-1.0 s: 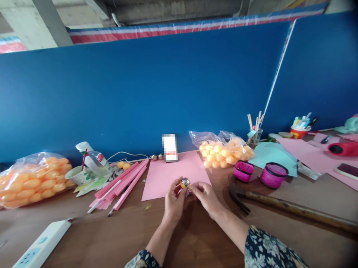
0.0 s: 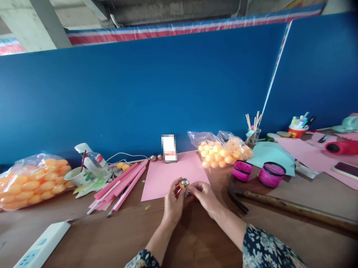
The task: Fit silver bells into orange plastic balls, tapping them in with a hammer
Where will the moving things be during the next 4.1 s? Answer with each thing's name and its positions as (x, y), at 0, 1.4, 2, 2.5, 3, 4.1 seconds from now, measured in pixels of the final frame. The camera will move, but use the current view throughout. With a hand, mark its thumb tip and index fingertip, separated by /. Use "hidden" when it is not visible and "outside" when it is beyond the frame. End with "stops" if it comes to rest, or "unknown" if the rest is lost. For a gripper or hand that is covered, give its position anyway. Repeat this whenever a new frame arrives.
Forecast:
right hand: (189, 186)/(189, 191) (190, 186)/(189, 181) (190, 188)/(186, 182) (190, 189)/(186, 179) (189, 190)/(184, 180) (189, 192)/(186, 183)

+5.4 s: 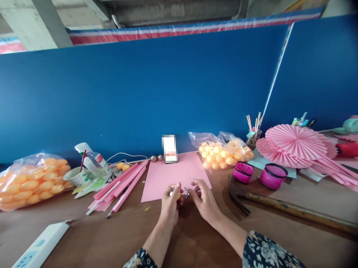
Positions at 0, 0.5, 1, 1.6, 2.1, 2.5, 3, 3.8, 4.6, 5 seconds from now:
orange plastic ball with silver metal pieces: (176, 194) (178, 194) (179, 190) (176, 196) (177, 191) (173, 185) (174, 186) (178, 186) stops
left hand: (179, 184)/(181, 190) (176, 183)/(181, 187) (175, 183)/(180, 181) (169, 183)/(181, 189) (169, 182)/(179, 184) (171, 183)/(171, 180) (171, 183)/(172, 179) (175, 183)/(178, 185) stops
right hand: (192, 189)/(191, 183) (192, 188)/(191, 182) (192, 189)/(191, 182) (192, 188)/(191, 183) (195, 190)/(191, 187) (199, 184)/(195, 181) (191, 191)/(188, 193) (193, 191)/(191, 194) (193, 188)/(192, 191) (193, 188)/(191, 189)

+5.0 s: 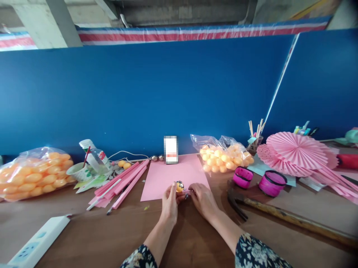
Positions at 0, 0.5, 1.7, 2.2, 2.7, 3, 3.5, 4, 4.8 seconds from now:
left hand: (177, 184)/(179, 187) (176, 184)/(181, 187) (176, 184)/(180, 187) (176, 184)/(181, 187) (176, 184)/(181, 187) (175, 184)/(180, 187) (175, 185)/(181, 187) (181, 187)/(179, 180) (183, 188)/(182, 180)

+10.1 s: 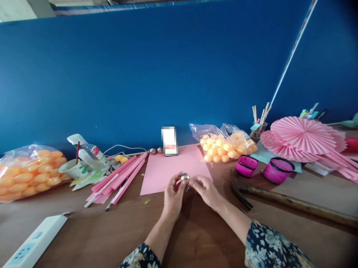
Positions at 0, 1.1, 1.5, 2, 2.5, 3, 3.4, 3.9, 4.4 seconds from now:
right hand: (191, 180)/(189, 185) (190, 180)/(189, 186) (190, 181)/(190, 186) (191, 180)/(189, 177) stops

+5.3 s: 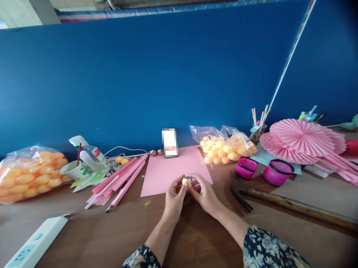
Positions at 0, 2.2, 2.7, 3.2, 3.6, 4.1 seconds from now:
orange plastic ball with silver metal pieces: (187, 182) (193, 178) stops
right hand: (189, 186)/(188, 177) (196, 180)/(194, 177) (195, 181)/(194, 177) (195, 181)/(194, 177) (195, 182)/(194, 177) (193, 184)/(194, 174)

